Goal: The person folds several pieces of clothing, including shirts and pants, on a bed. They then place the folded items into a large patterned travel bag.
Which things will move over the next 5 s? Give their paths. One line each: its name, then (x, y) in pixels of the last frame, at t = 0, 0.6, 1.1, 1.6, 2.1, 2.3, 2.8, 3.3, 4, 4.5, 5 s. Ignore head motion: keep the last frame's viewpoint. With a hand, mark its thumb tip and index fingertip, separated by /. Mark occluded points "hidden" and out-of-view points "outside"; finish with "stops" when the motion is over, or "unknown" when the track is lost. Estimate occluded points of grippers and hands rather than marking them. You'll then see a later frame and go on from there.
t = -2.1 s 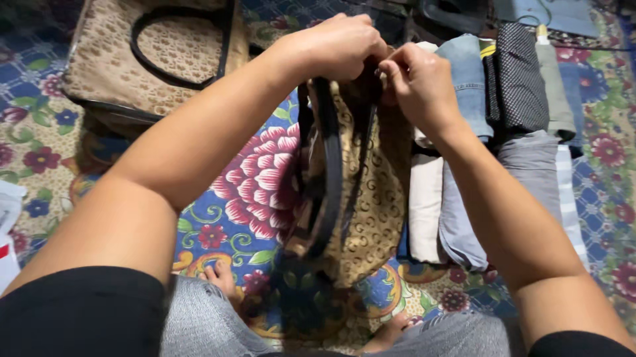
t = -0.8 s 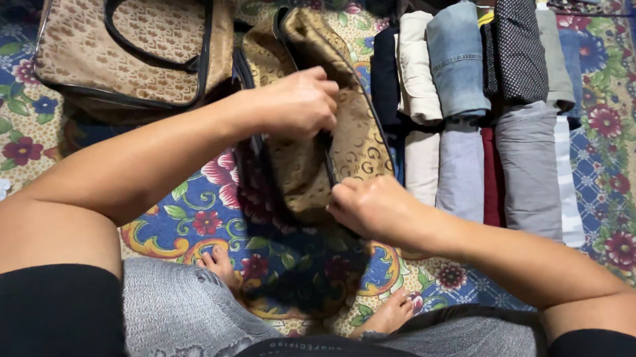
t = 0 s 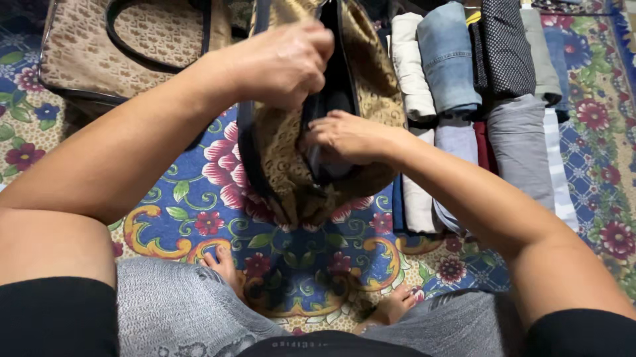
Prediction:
gold G-patterned travel bag: (320, 104) (342, 130) (318, 137) (329, 130) (312, 140) (324, 137) (328, 144) (328, 145) (320, 117) (318, 122) (318, 125)
left hand: (296, 96)/(297, 89) (345, 116)/(342, 113) (287, 139)/(293, 126) (313, 104)/(307, 87) (304, 110)/(292, 95) (297, 121)/(287, 108) (298, 151)/(283, 140) (294, 130)/(285, 93) (270, 93)/(256, 60) (287, 94)/(255, 68) (273, 70)/(250, 31)
right hand: (330, 155)/(319, 141) (329, 98)/(329, 80) (346, 124)/(356, 110) (335, 99)/(348, 87) (321, 118)/(333, 104) (326, 126)/(333, 114) (315, 165)/(329, 151) (308, 175)/(324, 165) (317, 181)/(327, 147) (292, 176)/(278, 157) (284, 162)/(283, 146)

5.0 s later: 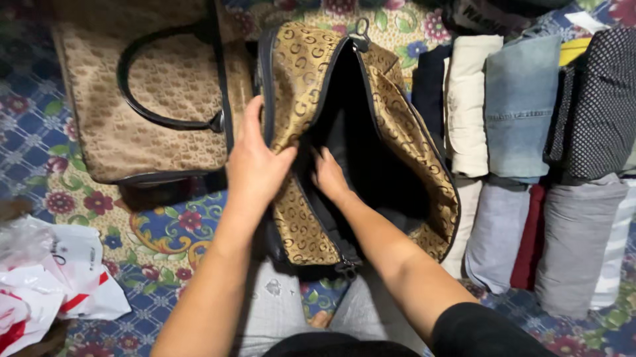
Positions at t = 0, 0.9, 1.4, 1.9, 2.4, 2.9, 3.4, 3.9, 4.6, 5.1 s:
gold G-patterned travel bag: (353, 154) (362, 159) (340, 180) (312, 173) (301, 146) (339, 139) (352, 151) (352, 151) (351, 142) (400, 159)
black polka-dot garment: (599, 104) (599, 104) (599, 104) (599, 104) (599, 104) (621, 64) (614, 65) outside outside (524, 351)
left hand: (291, 147)/(255, 97) (296, 137)/(297, 91) (336, 97)/(329, 96) (333, 108)/(335, 108) (348, 164)/(342, 156) (415, 178)/(404, 158) (406, 233)/(402, 202) (390, 246)/(390, 228) (356, 240)/(360, 232) (376, 231)/(377, 203)
right hand: (316, 168)/(314, 147) (360, 115)/(370, 102) (364, 113)/(373, 102) (360, 113)/(368, 103) (371, 210)/(359, 188) (539, 117)/(624, 80) (590, 80)/(623, 55) outside outside/(577, 350) (479, 317)/(511, 325)

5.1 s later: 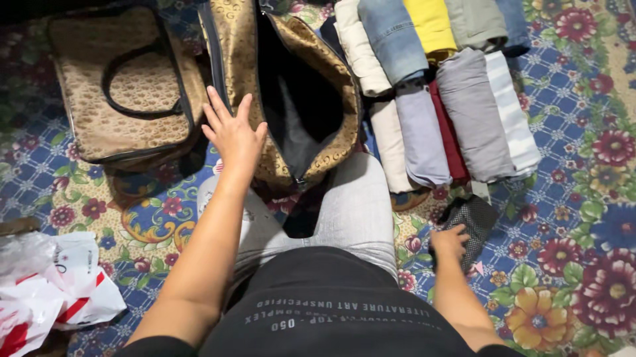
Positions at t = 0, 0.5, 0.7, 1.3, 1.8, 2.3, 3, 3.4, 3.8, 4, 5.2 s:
gold G-patterned travel bag: (283, 94) (250, 88) (257, 87) (257, 87) (260, 88) (261, 87) (278, 101) (258, 95) (262, 93) (250, 93) (253, 96)
black polka-dot garment: (471, 226) (437, 226) stops
rolled gray pants: (474, 117) (474, 117) (453, 103) (438, 100) (434, 103) (456, 102) (455, 93) (286, 122) (310, 89) (267, 101) (226, 86)
left hand: (261, 127)/(245, 97) (215, 120)/(196, 88) (215, 118)/(197, 88) (216, 111)/(203, 89) (219, 114)/(208, 94) (216, 116)/(206, 98) (221, 107)/(212, 77) (181, 107)/(178, 73) (169, 108)/(160, 79) (174, 102)/(160, 68) (185, 90)/(163, 59)
right hand: (435, 227)/(465, 223) (470, 110)/(492, 98) (452, 106)/(483, 88) (423, 113)/(458, 95) (415, 113)/(445, 93) (461, 88)/(488, 92) (449, 79)/(456, 76) (290, 96)/(293, 108) (304, 70)/(330, 85) (262, 78)/(273, 98) (242, 99)/(247, 92)

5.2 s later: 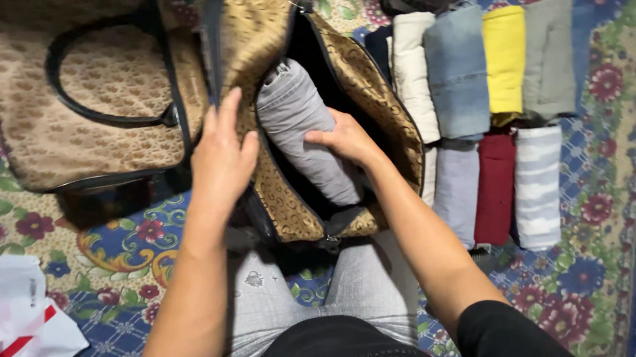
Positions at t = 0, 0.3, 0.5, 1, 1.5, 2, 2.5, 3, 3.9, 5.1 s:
gold G-patterned travel bag: (318, 124) (306, 125) (306, 123) (304, 123) (307, 126) (316, 129) (313, 127) (315, 130) (320, 130) (315, 134)
rolled gray pants: (306, 134) (489, 127) (608, 165) (506, 197) stops
rolled light blue jeans: (457, 73) (457, 73) (457, 73) (457, 73) (457, 73) (457, 73) (453, 67) (457, 71) (455, 72) (308, 105)
left hand: (253, 133)/(233, 86) (256, 132)/(247, 88) (253, 129)/(243, 86) (252, 132)/(240, 90) (255, 135)/(241, 96) (259, 141)/(244, 102) (261, 140)/(247, 102) (258, 144)/(244, 106) (257, 144)/(244, 108) (205, 148)/(198, 103)
right hand: (310, 136)/(311, 116) (465, 147)/(453, 124) (609, 181)/(579, 163) (522, 188)/(538, 200) (494, 174)/(547, 156) (491, 61)/(516, 55) (454, 51)/(485, 46) (459, 45)/(485, 46) (446, 66)/(475, 60) (338, 84)/(322, 80)

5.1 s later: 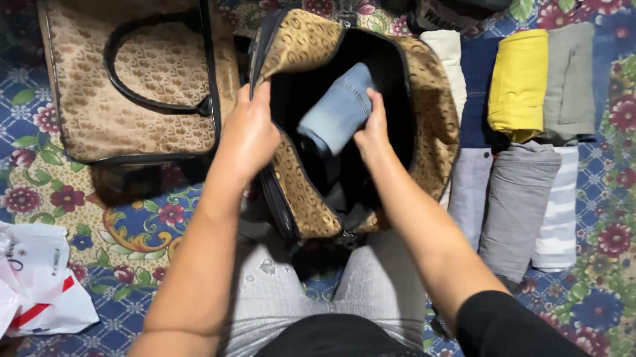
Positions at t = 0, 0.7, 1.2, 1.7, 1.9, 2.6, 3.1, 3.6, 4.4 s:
gold G-patterned travel bag: (353, 124) (354, 110) (354, 112) (358, 127) (348, 132) (373, 121) (370, 129) (368, 141) (340, 123)
rolled light blue jeans: (340, 109) (316, 89) (310, 82) hidden hidden hidden hidden hidden hidden
rolled cream pants: (447, 64) (447, 64) (447, 64) (447, 64) (447, 64) (441, 93) (454, 95) (603, 118) (334, 124)
left hand: (262, 119)/(263, 79) (286, 111)/(281, 52) (287, 83)/(298, 40) (295, 108)/(307, 65) (298, 109)/(298, 69) (428, 182)/(429, 150) (428, 206)/(431, 175) (429, 188)/(407, 141) (277, 164)/(282, 133)
right hand: (371, 91)/(356, 87) (332, 88)/(321, 93) (317, 88)/(319, 76) (316, 104)/(321, 83) (314, 108)/(320, 82) (437, 104)/(468, 98) (445, 102)/(457, 96) (568, 130)/(597, 79) (349, 128)/(341, 117)

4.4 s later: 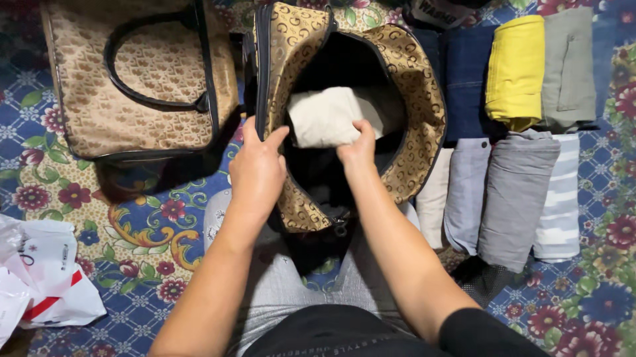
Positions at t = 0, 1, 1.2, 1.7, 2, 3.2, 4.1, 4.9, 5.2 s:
gold G-patterned travel bag: (343, 114) (333, 116) (333, 116) (333, 116) (333, 116) (336, 127) (310, 151) (326, 135) (331, 138)
rolled cream pants: (338, 117) (312, 107) (320, 112) (325, 114) (317, 119) stops
rolled dark navy pants: (429, 50) (429, 50) (429, 50) (429, 50) (429, 50) (423, 94) (393, 103) (329, 169) (321, 176)
left hand: (280, 158)/(284, 127) (338, 111)/(328, 95) (320, 114)/(306, 88) (335, 125)/(318, 95) (387, 103)/(366, 95) (406, 181)/(402, 143) (278, 175)/(276, 149) (250, 165)/(244, 128) (249, 167)/(246, 129)
right hand: (354, 121)/(346, 110) (338, 110)/(344, 106) (334, 109)/(341, 104) (335, 104)/(336, 104) (461, 92)/(451, 99) (425, 100)/(442, 97) (373, 147)/(399, 109) (351, 177)/(336, 149) (340, 178)/(325, 162)

